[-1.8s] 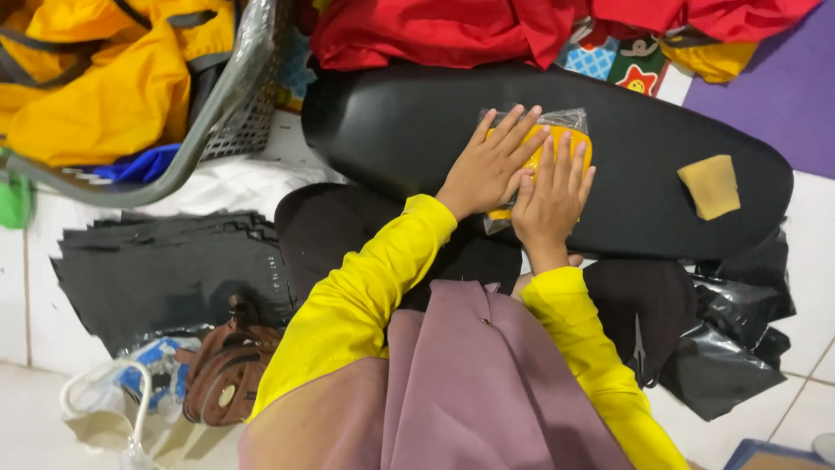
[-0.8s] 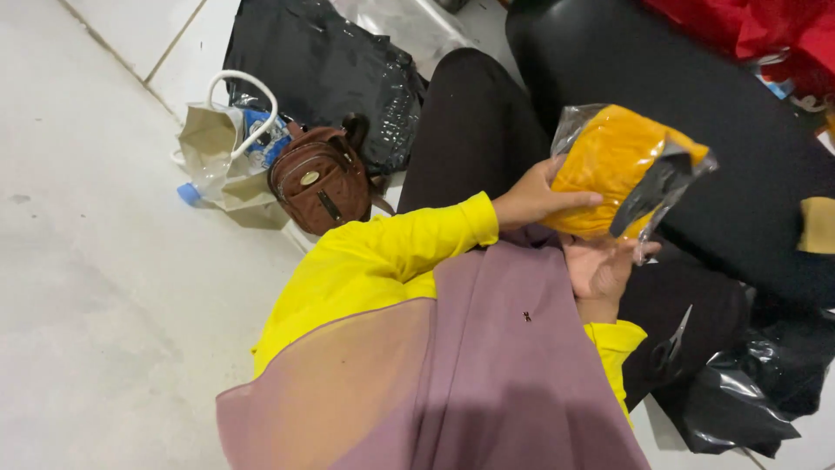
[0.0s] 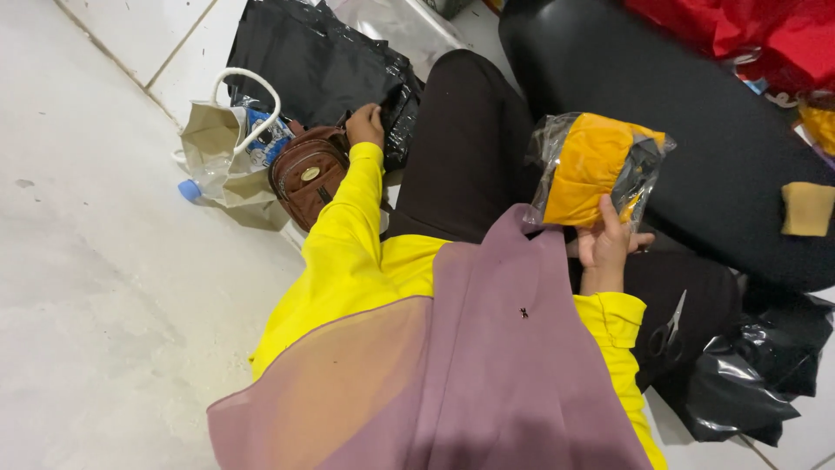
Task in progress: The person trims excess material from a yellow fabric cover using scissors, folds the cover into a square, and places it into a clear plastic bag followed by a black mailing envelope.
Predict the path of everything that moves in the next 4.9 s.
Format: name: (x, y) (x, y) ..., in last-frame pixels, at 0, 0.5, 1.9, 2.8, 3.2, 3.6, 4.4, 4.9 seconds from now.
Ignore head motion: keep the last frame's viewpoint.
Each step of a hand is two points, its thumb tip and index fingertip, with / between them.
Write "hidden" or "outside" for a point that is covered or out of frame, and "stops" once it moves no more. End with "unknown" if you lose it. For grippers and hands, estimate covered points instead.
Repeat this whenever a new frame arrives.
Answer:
folded yellow cover in clear plastic bag: (600, 172) (595, 174) (593, 215) (627, 189) (637, 168) (641, 162) (646, 133) (639, 122)
black plastic mailing envelope: (320, 72) (407, 58) (659, 82) (692, 62) (704, 57) (711, 74) (703, 70) (693, 62)
left hand: (375, 108)/(377, 107) (442, 41)/(433, 34) (583, 122)/(595, 112) (620, 103)/(620, 108) (622, 108)/(625, 108) (613, 114)/(614, 96) (606, 123)/(615, 104) (594, 135)/(605, 106)
right hand: (604, 190)/(652, 223) (605, 202)/(612, 186) (625, 211)/(640, 201) (671, 177)/(678, 195) (671, 169)/(686, 181) (579, 187)/(631, 144) (634, 159)/(638, 110) (633, 142)/(650, 89)

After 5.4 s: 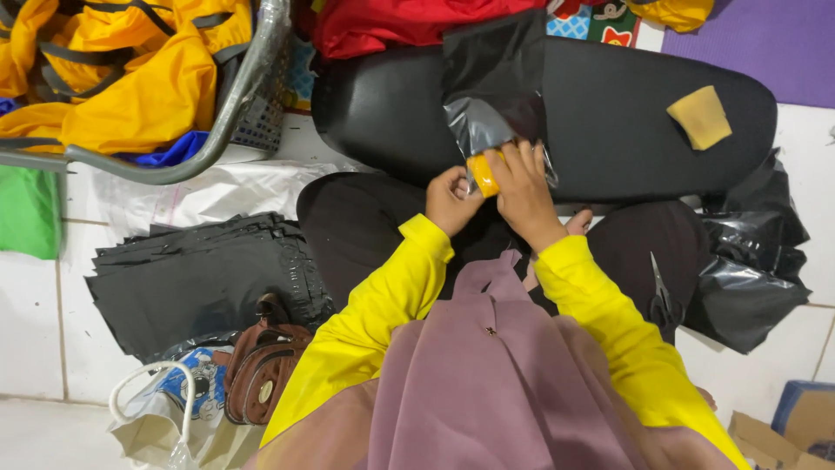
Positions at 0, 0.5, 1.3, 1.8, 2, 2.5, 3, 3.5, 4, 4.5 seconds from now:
folded yellow cover in clear plastic bag: (493, 170) (480, 194) hidden hidden hidden hidden hidden hidden hidden hidden
black plastic mailing envelope: (497, 89) (486, 107) (501, 135) (515, 143) (516, 157) (527, 125) (514, 117) (512, 118) (508, 106) (512, 113)
left hand: (481, 193)/(477, 180) (496, 208)/(486, 199) (455, 235)/(437, 214) (472, 165)/(512, 156) (472, 172)/(504, 159) (484, 136)/(477, 137) (469, 110)/(464, 97) (525, 133)/(531, 87) (516, 124)/(520, 79) (512, 123)/(512, 75)
right hand: (504, 174)/(483, 148) (495, 198)/(486, 191) (479, 235)/(464, 223) (538, 188)/(521, 166) (547, 189)/(528, 170) (556, 140)/(558, 174) (554, 123)/(542, 151) (546, 112)/(569, 91) (510, 118)/(532, 77) (519, 122)/(543, 76)

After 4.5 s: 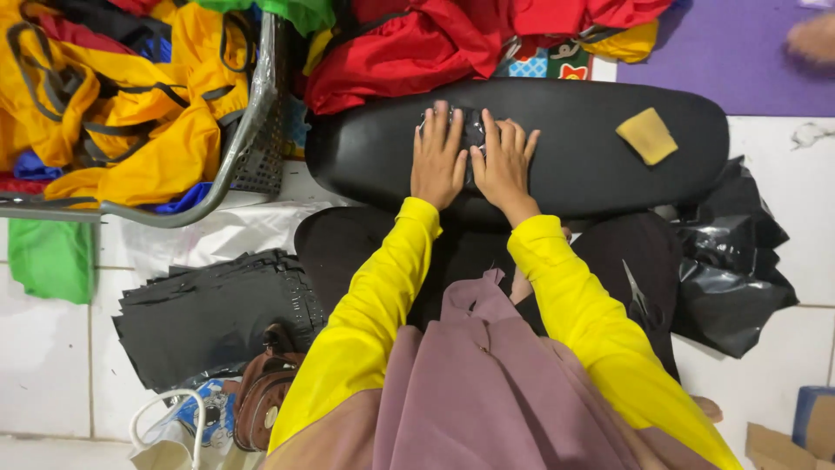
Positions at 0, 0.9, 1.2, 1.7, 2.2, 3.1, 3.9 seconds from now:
black plastic mailing envelope: (470, 144) (514, 168) (515, 168) (511, 169) (516, 168) (522, 178) (737, 259)
left hand: (468, 152)/(459, 112) (513, 179)/(516, 143) (510, 184)/(515, 146) (507, 183)/(499, 149) (499, 181)/(499, 158) (491, 175)/(487, 150) (440, 206)/(443, 193)
right hand: (475, 151)/(490, 110) (518, 168)/(531, 137) (512, 173)/(529, 137) (511, 171)/(528, 137) (514, 169)/(531, 136) (534, 198)/(558, 179) (745, 279)/(816, 292)

